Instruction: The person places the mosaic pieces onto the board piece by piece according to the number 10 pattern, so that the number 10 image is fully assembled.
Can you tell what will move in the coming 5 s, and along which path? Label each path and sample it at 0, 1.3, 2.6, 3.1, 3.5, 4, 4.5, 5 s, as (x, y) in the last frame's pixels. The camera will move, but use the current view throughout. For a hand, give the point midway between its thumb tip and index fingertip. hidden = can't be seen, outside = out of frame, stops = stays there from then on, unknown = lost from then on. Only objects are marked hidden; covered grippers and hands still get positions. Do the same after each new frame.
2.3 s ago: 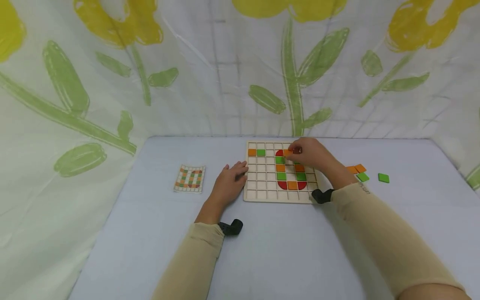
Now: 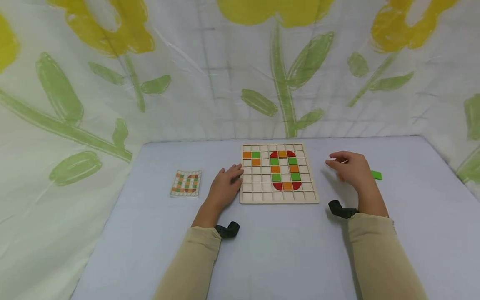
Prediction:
green square tile: hidden (345, 174) (309, 164) (261, 168) (256, 170) stops
right hand: (325, 158) (344, 174) (308, 166) (259, 169) (253, 170) (253, 170) (282, 162) (327, 166)

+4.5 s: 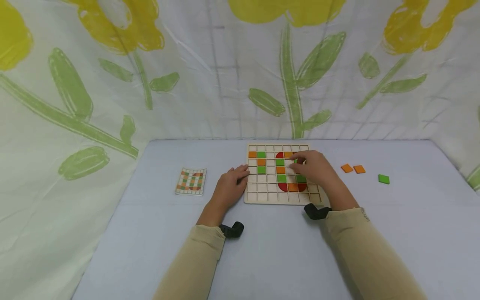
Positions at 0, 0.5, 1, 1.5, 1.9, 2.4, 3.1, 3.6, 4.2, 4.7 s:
orange square tile: (338, 184) (338, 184) (337, 184) (335, 182) (333, 181) (319, 172) (263, 177) stops
right hand: (288, 163) (333, 168) (331, 186) (331, 183) (331, 183) (314, 174) (260, 177) (259, 179) (277, 170) (349, 160)

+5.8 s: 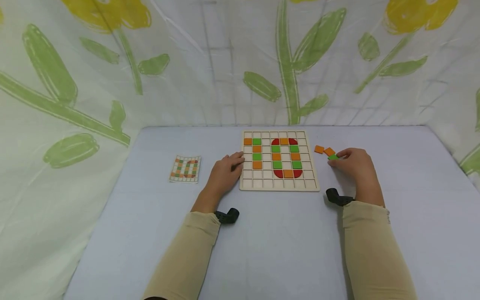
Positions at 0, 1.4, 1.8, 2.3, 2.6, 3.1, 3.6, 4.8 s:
green square tile: (333, 157) (258, 173) stops
orange square tile: (319, 149) (319, 149) (319, 149) (319, 149) (319, 149) (317, 149) (318, 151) (269, 173)
right hand: (330, 160) (254, 174) (255, 174) (266, 163) (307, 145) (316, 150) (317, 150) (265, 173)

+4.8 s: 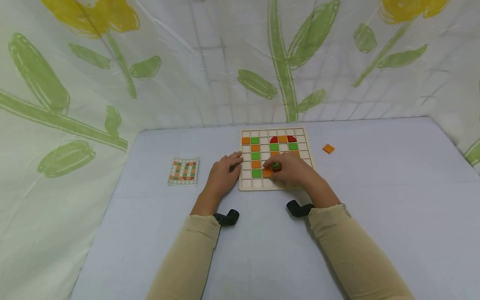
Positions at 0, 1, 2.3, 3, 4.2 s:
orange square tile: (329, 148) (329, 148) (328, 149) (254, 169) (246, 174)
right hand: (264, 173) (263, 171) (325, 148) (251, 171) (253, 167)

